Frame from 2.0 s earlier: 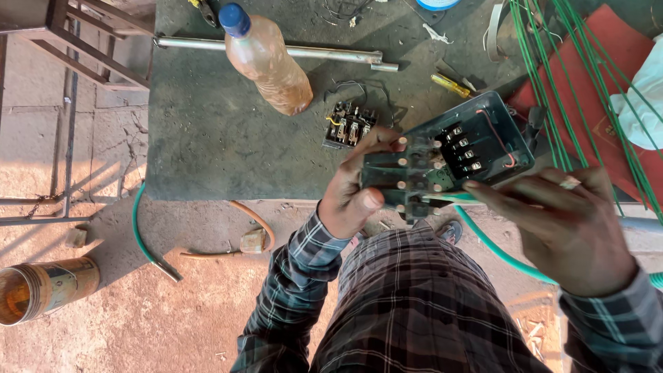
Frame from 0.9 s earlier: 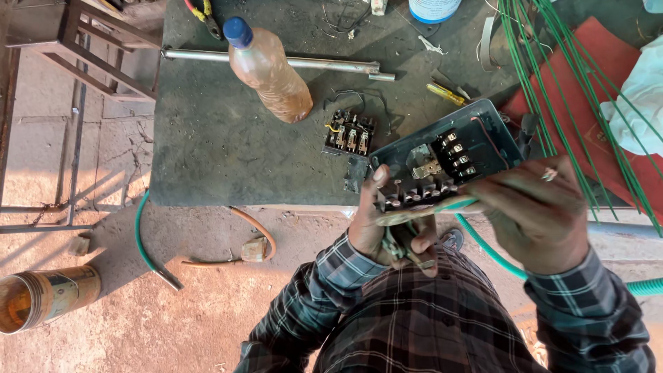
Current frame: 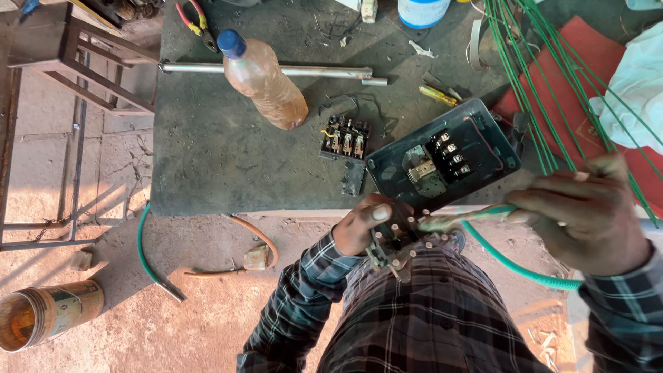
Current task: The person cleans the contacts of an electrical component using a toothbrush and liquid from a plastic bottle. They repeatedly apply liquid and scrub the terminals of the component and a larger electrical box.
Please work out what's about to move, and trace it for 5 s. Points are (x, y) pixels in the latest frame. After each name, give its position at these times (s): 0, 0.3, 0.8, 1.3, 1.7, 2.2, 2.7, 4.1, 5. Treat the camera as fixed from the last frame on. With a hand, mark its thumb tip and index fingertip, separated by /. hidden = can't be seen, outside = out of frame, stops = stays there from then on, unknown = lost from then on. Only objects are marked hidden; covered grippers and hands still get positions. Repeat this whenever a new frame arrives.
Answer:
black electrical contact block: (402, 240) (400, 243) (411, 205) (403, 197) (403, 185) (432, 193) (436, 186) (449, 193) (440, 188)
green and white toothbrush: (482, 214) (487, 212) (505, 208) (490, 202) (485, 199) (460, 205) (469, 198) (477, 219) (475, 216)
left hand: (388, 208)/(413, 224) (387, 214)/(410, 229) (385, 184)/(417, 202) (386, 172)/(411, 186) (411, 197)/(419, 194) (438, 209)/(443, 200) (437, 214)/(435, 180) (442, 221)/(436, 192) (443, 215)/(432, 180)
right hand: (503, 216)/(501, 203) (502, 218)/(505, 205) (539, 212)/(549, 200) (527, 208)/(527, 196) (521, 207)/(525, 196) (502, 213)/(506, 198) (503, 219)/(507, 203) (509, 240)/(511, 221) (506, 233)/(513, 216)

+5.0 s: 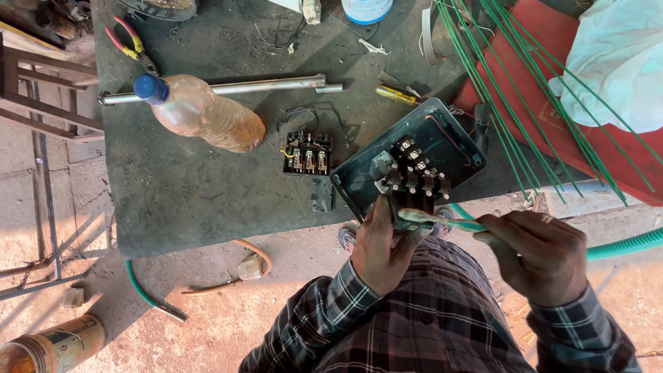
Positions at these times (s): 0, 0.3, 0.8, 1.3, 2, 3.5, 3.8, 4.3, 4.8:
black electrical contact block: (414, 199) (418, 200) (402, 196) (393, 188) (393, 193) (406, 192) (391, 189) (391, 187) (399, 198)
green and white toothbrush: (454, 222) (453, 228) (439, 202) (456, 230) (456, 208) (439, 217) (445, 220) (434, 216) (468, 221)
left hand: (421, 226)/(405, 191) (420, 228)/(394, 189) (407, 216)/(410, 205) (401, 213)/(399, 194) (398, 212)/(397, 207) (418, 220)/(403, 208) (399, 213)/(384, 200) (397, 211)/(386, 190) (405, 217)/(409, 207)
right hand: (485, 236)/(491, 219) (486, 241)/(489, 224) (473, 241)/(479, 223) (478, 247)/(483, 228) (477, 228)/(483, 214) (471, 230)/(477, 219) (476, 237)/(481, 223) (476, 238)/(478, 220) (482, 239)/(494, 216)

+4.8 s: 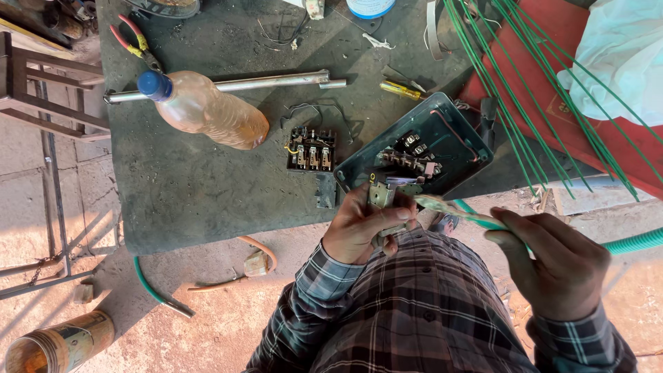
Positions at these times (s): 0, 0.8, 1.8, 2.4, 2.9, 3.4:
black electrical contact block: (399, 192) (396, 211) (406, 212) (412, 222) (412, 231) (408, 233)
green and white toothbrush: (468, 214) (459, 210) (481, 228) (497, 244) (459, 235) (491, 230)
left hand: (405, 211)/(409, 201) (399, 221)/(410, 208) (407, 239)/(416, 226) (422, 237)/(422, 221) (423, 247)/(414, 228) (425, 244)/(416, 230)
right hand: (483, 232)/(495, 209) (478, 218)/(493, 206) (502, 236)/(518, 222) (524, 259)/(536, 245) (486, 254)/(502, 245) (505, 243)/(517, 234)

